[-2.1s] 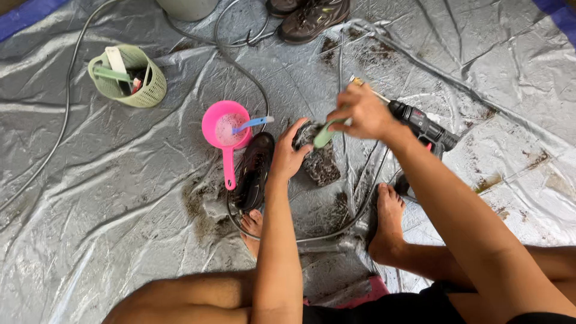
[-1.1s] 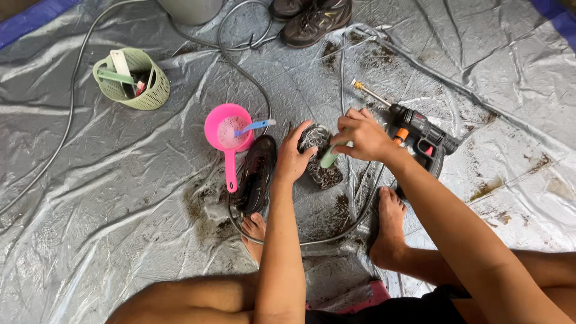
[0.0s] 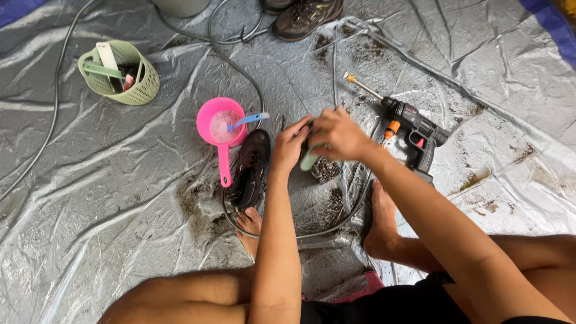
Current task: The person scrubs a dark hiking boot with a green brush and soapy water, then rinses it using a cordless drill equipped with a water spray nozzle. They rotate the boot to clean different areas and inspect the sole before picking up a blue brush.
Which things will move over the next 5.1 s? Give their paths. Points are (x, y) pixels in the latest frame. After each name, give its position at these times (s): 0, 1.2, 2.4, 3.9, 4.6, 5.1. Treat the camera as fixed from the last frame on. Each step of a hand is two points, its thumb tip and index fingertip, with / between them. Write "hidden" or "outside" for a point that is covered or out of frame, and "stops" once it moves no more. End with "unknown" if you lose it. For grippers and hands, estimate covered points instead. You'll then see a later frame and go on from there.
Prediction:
dark hiking boot: (321, 164) (322, 162) (323, 163) (324, 157) (319, 144) (317, 151)
green scrub brush: (311, 157) (315, 154) (323, 150) (320, 143) (313, 161) (315, 164)
right hand: (309, 151)/(308, 145) (318, 156)/(323, 144) (324, 145)/(333, 133) (322, 135)/(326, 132) (317, 157)/(321, 146) (319, 158)/(319, 150)

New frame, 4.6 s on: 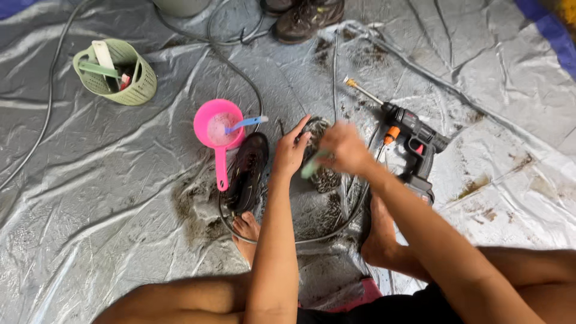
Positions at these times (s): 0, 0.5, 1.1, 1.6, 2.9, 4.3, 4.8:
dark hiking boot: (320, 148) (317, 155) (322, 158) (313, 130) (314, 147) (319, 149) (313, 147)
green scrub brush: (313, 166) (314, 169) (324, 137) (325, 151) (343, 129) (317, 162) (318, 167)
left hand: (307, 133)/(307, 115) (312, 135)/(313, 115) (307, 135)/(308, 120) (340, 167)/(310, 139) (298, 182)/(303, 148) (304, 180)/(299, 142) (312, 171)/(292, 134)
right hand: (317, 162)/(321, 151) (319, 162)/(319, 155) (328, 136)/(333, 123) (322, 155)/(331, 146) (348, 127)/(358, 122) (318, 159)/(329, 156) (323, 169)/(326, 182)

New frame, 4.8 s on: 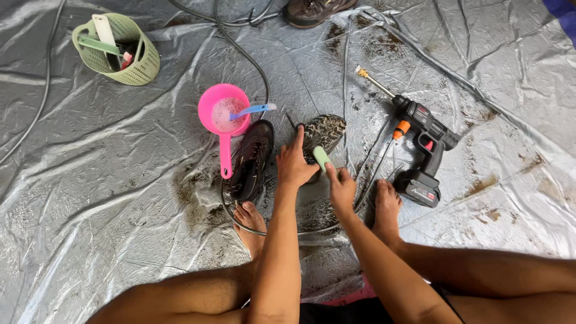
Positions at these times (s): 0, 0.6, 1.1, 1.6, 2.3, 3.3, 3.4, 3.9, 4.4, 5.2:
dark hiking boot: (321, 140) (322, 161) (324, 157) (323, 157) (320, 162) (316, 163) (318, 166) (319, 155) (317, 134) (310, 129)
green scrub brush: (323, 159) (319, 151) (336, 138) (331, 139) (332, 129) (329, 140) (312, 155) (322, 146) (322, 140) (326, 142)
left hand: (318, 164)/(300, 124) (321, 164)/(300, 144) (321, 164)/(299, 145) (321, 163)/(296, 144) (317, 164)/(292, 148) (313, 185)/(294, 164) (313, 176)/(300, 157) (309, 163)/(293, 137) (309, 154)/(287, 115) (315, 150)/(298, 115)
right hand: (329, 162)/(331, 175) (323, 145)/(340, 156) (338, 135)/(358, 140) (332, 134)/(354, 141) (332, 126)/(351, 139) (332, 138)/(353, 143) (310, 157)/(335, 157) (324, 144)/(335, 151) (325, 142)/(340, 152) (329, 132)/(337, 147)

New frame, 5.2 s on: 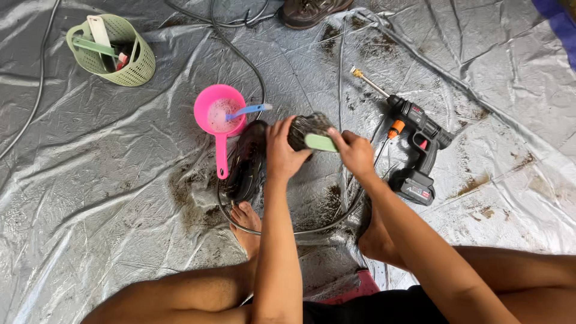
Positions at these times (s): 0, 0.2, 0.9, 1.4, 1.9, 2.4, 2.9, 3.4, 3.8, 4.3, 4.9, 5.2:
dark hiking boot: (306, 130) (293, 127) (296, 127) (299, 130) (299, 129) (301, 133) (300, 134) (301, 127) (305, 128) (300, 134) (302, 136) (309, 135)
green scrub brush: (322, 142) (304, 120) (303, 111) (305, 116) (306, 115) (308, 109) (303, 121) (295, 124) (299, 135) (304, 117) (301, 110) (315, 138)
left hand: (311, 150)/(294, 116) (306, 136)/(286, 103) (305, 140)/(296, 107) (310, 141)/(302, 115) (309, 141)/(303, 114) (311, 144)/(305, 115) (311, 145)/(302, 113) (300, 147)/(296, 119) (298, 149)/(292, 116) (303, 151)/(294, 116) (301, 155)/(293, 119) (304, 156)/(293, 121)
right hand: (324, 132)/(333, 147) (313, 138)/(312, 116) (309, 132)/(308, 114) (310, 133)/(311, 116) (310, 133)/(310, 117) (312, 127)/(313, 111) (312, 140)/(311, 123) (299, 144)/(300, 127) (305, 153)/(305, 137) (307, 136)/(309, 119) (305, 128)/(305, 114) (319, 156)/(320, 139)

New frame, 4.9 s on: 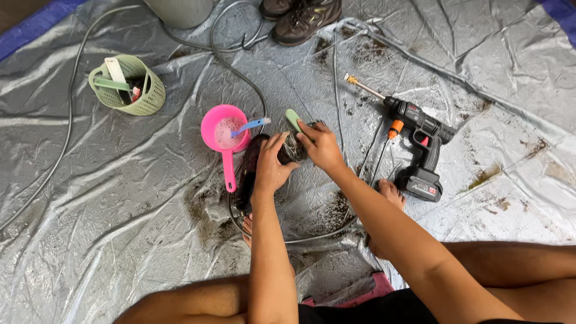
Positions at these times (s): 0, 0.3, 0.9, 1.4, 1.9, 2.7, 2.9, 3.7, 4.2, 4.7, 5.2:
dark hiking boot: (297, 145) (304, 144) (312, 139) (313, 142) (320, 142) (318, 142) (321, 144) (315, 166) (312, 165) (314, 169) (322, 145)
green scrub brush: (295, 121) (311, 146) (303, 152) (308, 159) (313, 153) (308, 137) (312, 153) (314, 157) (318, 150) (324, 156) (318, 148)
left hand: (298, 163)/(287, 131) (301, 164)/(288, 132) (302, 162)/(288, 134) (306, 165)/(288, 140) (317, 166)/(296, 141) (315, 174)/(299, 152) (316, 174)/(298, 152) (316, 192)/(305, 166) (316, 193)/(296, 174) (315, 195)/(295, 171) (314, 168)/(299, 140)
right hand: (301, 137)/(300, 124) (317, 163)/(316, 147) (311, 170)/(305, 157) (318, 176)/(311, 163) (322, 169)/(317, 159) (311, 151)/(308, 140) (321, 166)/(316, 154) (323, 163)/(314, 161) (316, 190)/(305, 190) (339, 148)/(333, 140) (328, 161)/(322, 150)

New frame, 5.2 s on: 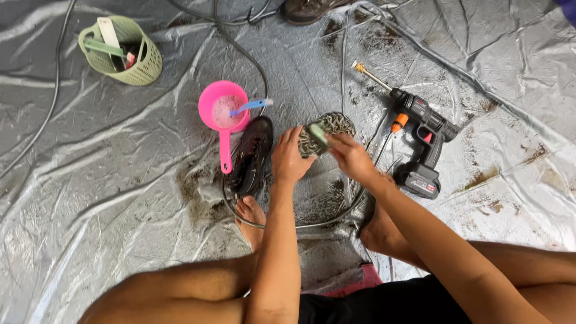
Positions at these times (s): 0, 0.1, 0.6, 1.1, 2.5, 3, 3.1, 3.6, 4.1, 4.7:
dark hiking boot: (324, 132) (315, 138) (319, 135) (317, 132) (321, 152) (321, 151) (321, 148) (316, 147) (310, 147) (312, 141)
green scrub brush: (320, 136) (327, 130) (309, 134) (322, 134) (318, 136) (329, 132) (315, 138) (333, 129) (315, 139) (326, 131)
left hand: (314, 156)/(301, 126) (311, 157)/(296, 128) (313, 155)/(293, 129) (314, 152)/(295, 126) (317, 143)/(293, 142) (318, 150)/(297, 145) (322, 148)/(301, 143) (320, 147)/(291, 141) (316, 158)/(287, 140) (314, 160)/(290, 136)
right hand: (328, 149)/(323, 138) (337, 141)/(328, 134) (321, 144)/(310, 139) (336, 141)/(329, 138) (321, 149)/(318, 141) (334, 143)/(330, 140) (327, 151)/(320, 144) (344, 139)/(339, 139) (330, 146)/(324, 149) (339, 136)/(330, 139)

